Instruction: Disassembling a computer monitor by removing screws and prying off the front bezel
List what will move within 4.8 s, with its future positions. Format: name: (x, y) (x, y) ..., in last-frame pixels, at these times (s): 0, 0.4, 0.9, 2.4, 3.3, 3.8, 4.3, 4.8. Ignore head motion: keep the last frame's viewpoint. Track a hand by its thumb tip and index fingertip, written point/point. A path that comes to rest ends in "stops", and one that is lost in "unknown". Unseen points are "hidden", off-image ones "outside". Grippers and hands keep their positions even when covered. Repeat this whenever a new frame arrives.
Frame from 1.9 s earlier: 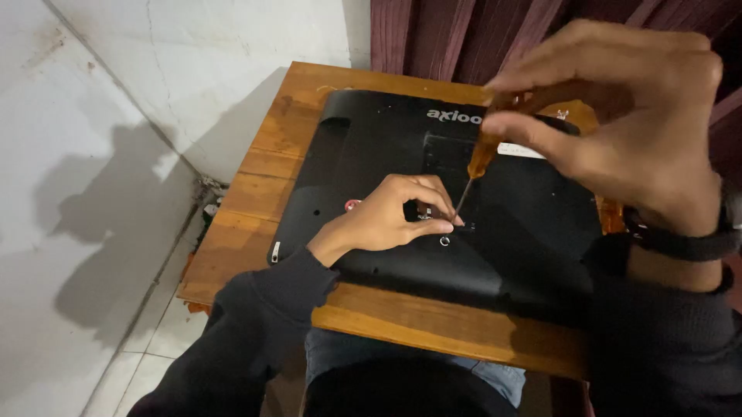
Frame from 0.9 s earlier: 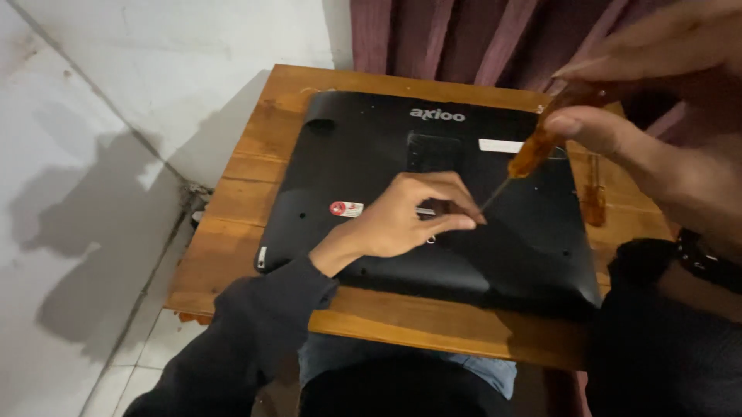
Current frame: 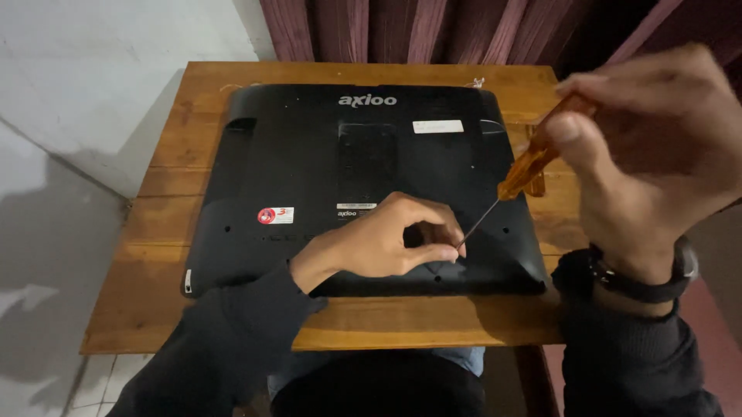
orange-handled screwdriver: (525, 169) (503, 202) (492, 210) (457, 165) (457, 170) (462, 172) (460, 186) (459, 170)
left hand: (460, 257)/(461, 257) (458, 266)/(455, 271) (458, 271)/(453, 274) (437, 240)/(440, 240) (436, 241)/(440, 242) (437, 239)/(443, 240) (441, 248)/(445, 248) (436, 242)/(438, 242)
right hand: (555, 110)/(589, 90) (491, 165)/(549, 132) (484, 186)/(547, 162) (439, 120)/(477, 112) (449, 118)/(498, 114) (463, 125)/(510, 118) (478, 170)/(488, 152) (487, 145)/(508, 122)

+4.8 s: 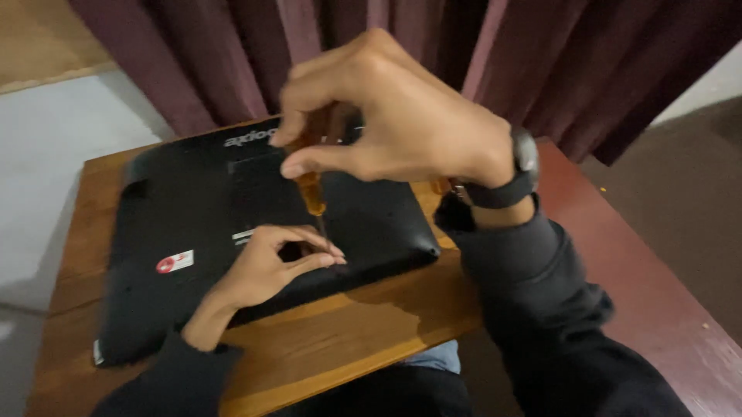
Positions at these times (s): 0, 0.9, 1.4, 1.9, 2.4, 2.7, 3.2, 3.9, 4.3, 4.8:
right hand: (277, 174)/(290, 151) (276, 176)/(290, 157) (266, 176)/(273, 155) (268, 176)/(269, 158) (271, 176)/(275, 159) (283, 170)/(279, 154) (282, 164)/(278, 147) (276, 171)/(275, 157) stops

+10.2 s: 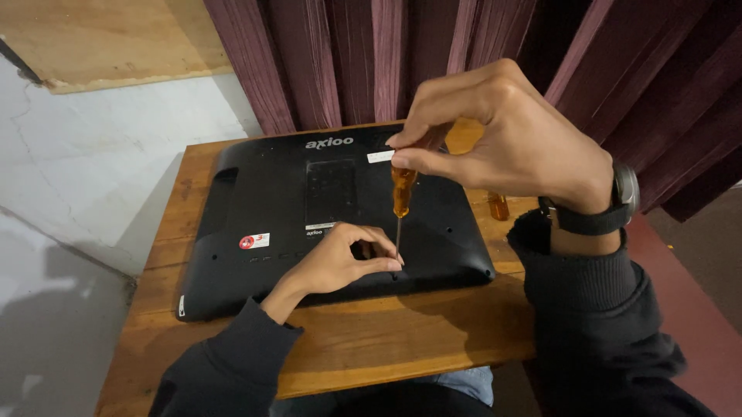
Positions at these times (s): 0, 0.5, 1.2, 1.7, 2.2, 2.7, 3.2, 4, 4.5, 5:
right hand: (389, 166)/(394, 156) (386, 168)/(385, 154) (385, 175)/(381, 153) (384, 172)/(379, 154) (384, 169)/(384, 160) (388, 160)/(377, 140) (390, 163)/(381, 147) stops

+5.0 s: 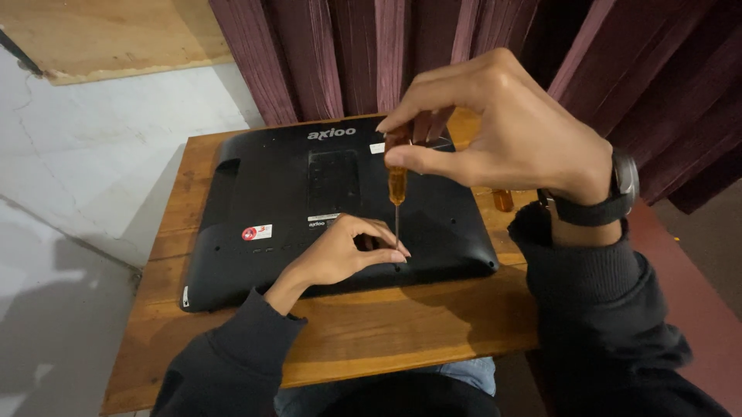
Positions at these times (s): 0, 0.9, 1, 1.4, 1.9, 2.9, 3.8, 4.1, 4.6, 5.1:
right hand: (384, 161)/(381, 137) (385, 152)/(388, 137) (383, 162)/(385, 137) (387, 141)/(381, 131) (384, 157)/(381, 139) (396, 143)/(385, 130) (396, 149)/(384, 131) (387, 157)/(385, 139) (388, 149)/(386, 135) (396, 149)/(385, 127)

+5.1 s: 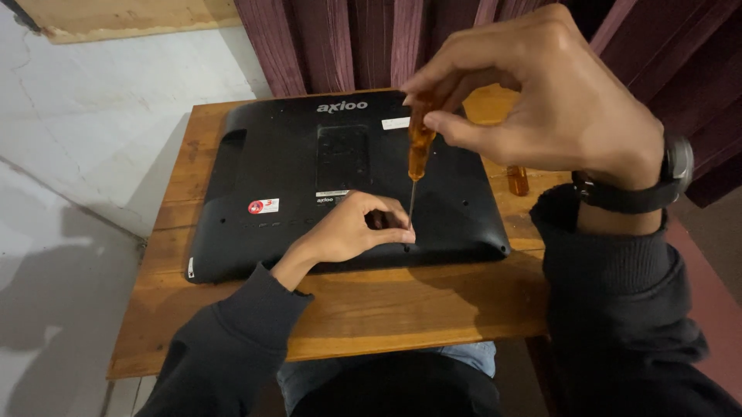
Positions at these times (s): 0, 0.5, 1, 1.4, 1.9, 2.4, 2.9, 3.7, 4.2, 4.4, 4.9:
right hand: (418, 121)/(407, 97) (417, 114)/(412, 104) (409, 131)/(404, 105) (408, 126)/(407, 108) (409, 120)/(418, 107) (413, 111)/(418, 103) (415, 135)/(403, 90) (410, 140)/(409, 99) (406, 137)/(417, 115) (413, 122)/(402, 96) (411, 120)/(406, 88)

